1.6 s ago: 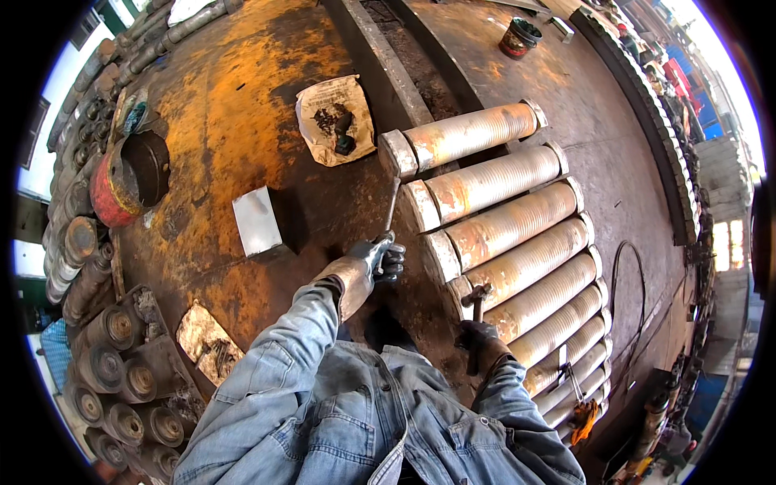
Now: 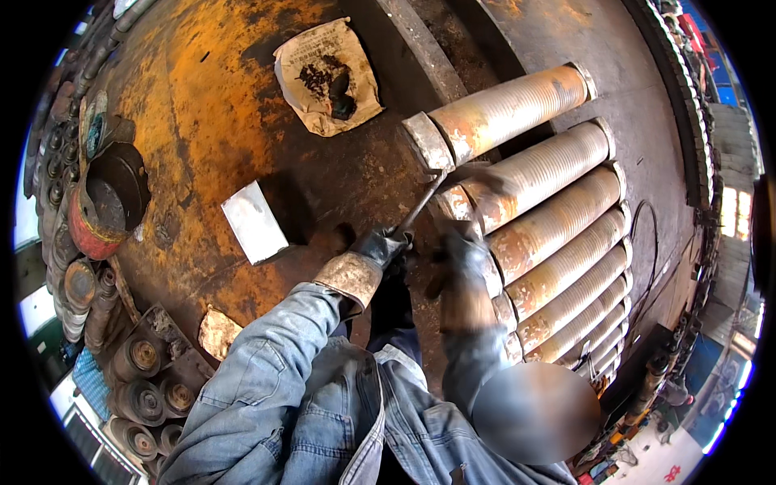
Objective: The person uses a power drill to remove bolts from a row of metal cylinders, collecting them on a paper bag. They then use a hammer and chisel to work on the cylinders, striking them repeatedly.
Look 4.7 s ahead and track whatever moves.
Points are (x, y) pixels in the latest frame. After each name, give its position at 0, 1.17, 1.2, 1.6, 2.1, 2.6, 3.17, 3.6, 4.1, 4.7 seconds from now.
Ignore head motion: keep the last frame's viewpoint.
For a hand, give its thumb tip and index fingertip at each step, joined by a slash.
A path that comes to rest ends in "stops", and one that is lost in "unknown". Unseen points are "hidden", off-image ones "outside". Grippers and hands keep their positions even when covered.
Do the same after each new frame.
ball-peen hammer: (473, 209) (476, 208) (481, 212) (506, 281) (521, 302) (566, 327) (622, 297) (513, 258) (577, 255) (549, 290)
L-shaped steel chisel: (420, 204) (402, 189) (401, 188) (446, 250) (451, 257) (457, 265) (475, 264) (474, 260) (470, 261) (475, 288)
square metal end cap: (412, 145) (390, 166) (382, 171) (359, 184) stops
left hand: (409, 235)/(409, 238) (394, 230)/(395, 226) (395, 230)/(396, 227) (434, 284)/(434, 287) (444, 286)/(443, 299) (452, 289)/(450, 307) (479, 289)/(479, 308) (476, 289)/(476, 300) (474, 288)/(473, 294) (473, 319)/(469, 329)
right hand: (471, 229)/(476, 230) (446, 233)/(447, 241) (450, 239)/(450, 246) (474, 299)/(474, 303) (489, 322)/(491, 326) (531, 341)/(525, 343) (595, 314)/(586, 313) (518, 272)/(504, 271) (545, 261)/(534, 262) (527, 314)/(521, 319)

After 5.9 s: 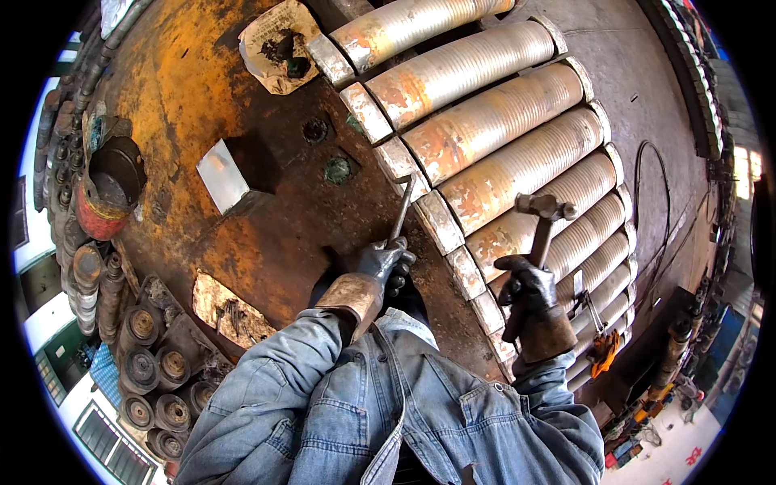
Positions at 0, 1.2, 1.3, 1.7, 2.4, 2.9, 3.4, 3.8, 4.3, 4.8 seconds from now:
ball-peen hammer: (541, 235) (499, 261) (495, 288) (464, 338) (522, 326) (587, 326) (498, 287) (547, 314) (578, 317) (529, 296)
L-shaped steel chisel: (403, 210) (396, 251) (396, 251) (392, 273) (443, 272) (439, 274) (418, 291) (439, 276) stops
left hand: (404, 239)/(408, 256) (386, 278)/(389, 297) (387, 282)/(388, 300) (381, 301)/(382, 313) (441, 297)/(443, 314) (433, 298)/(436, 317) (417, 316)/(418, 323) (434, 301)/(436, 321) (437, 304)/(439, 308) (435, 307)/(435, 310)
right hand: (515, 259)/(504, 265) (467, 285)/(470, 289) (461, 307)/(466, 310) (432, 351)/(434, 354) (492, 344)/(493, 348) (558, 332)/(547, 331) (467, 307)/(466, 309) (515, 326)/(506, 329) (535, 320)/(526, 320) (492, 305)/(483, 308)

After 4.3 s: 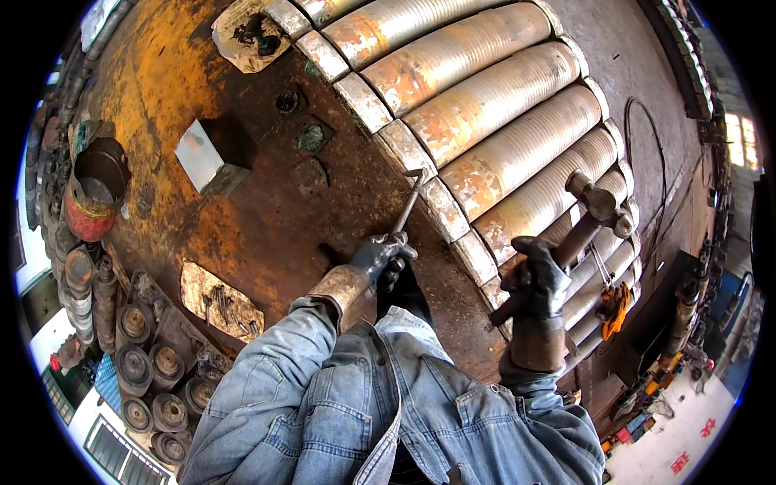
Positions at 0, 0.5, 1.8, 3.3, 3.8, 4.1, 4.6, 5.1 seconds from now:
ball-peen hammer: (580, 233) (514, 212) (489, 187) (481, 188) (519, 177) (444, 167) (455, 165) (469, 167)
L-shaped steel chisel: (410, 204) (408, 205) (407, 190) (393, 182) (398, 176) stops
left hand: (408, 238)/(411, 245) (406, 242)/(407, 247) (407, 225)/(413, 236) (397, 214)/(409, 237) (405, 209)/(421, 232) (400, 211)/(417, 232) (400, 211)/(414, 230) (400, 213)/(409, 228)
right hand: (527, 241)/(516, 244) (470, 226)/(460, 232) (455, 200)/(450, 200) (449, 216)/(448, 222) (477, 207)/(472, 214) (423, 201)/(430, 206) (432, 197)/(435, 205) (436, 191)/(430, 195)

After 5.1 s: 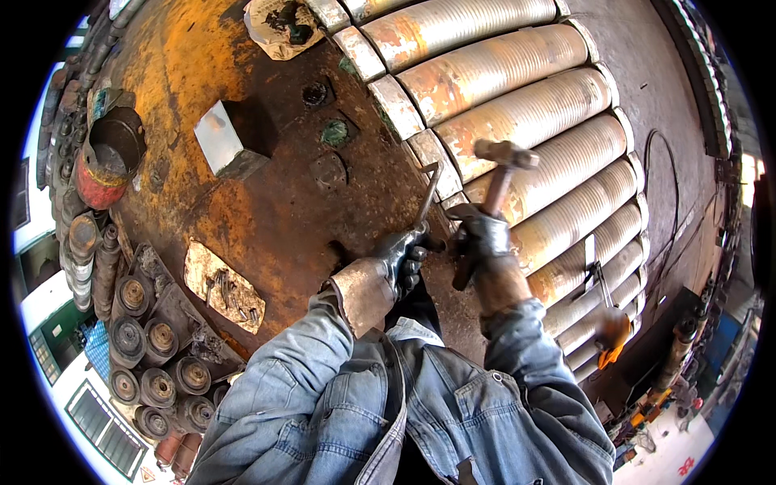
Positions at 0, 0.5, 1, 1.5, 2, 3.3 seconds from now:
ball-peen hammer: (497, 188) (479, 183) (496, 191) (531, 253) (543, 312) (373, 206)
L-shaped steel chisel: (429, 194) (430, 194) (429, 194) (483, 224) (505, 241) (482, 240)
left hand: (424, 225)/(431, 242) (419, 223)/(434, 246) (417, 225)/(432, 246) (465, 256)/(462, 271) (482, 271)/(476, 270) (282, 157)/(282, 159)
right hand: (462, 208)/(455, 211) (456, 208)/(458, 216) (462, 209)/(454, 217) (498, 275)/(496, 281) (513, 324)/(512, 328) (358, 231)/(362, 242)

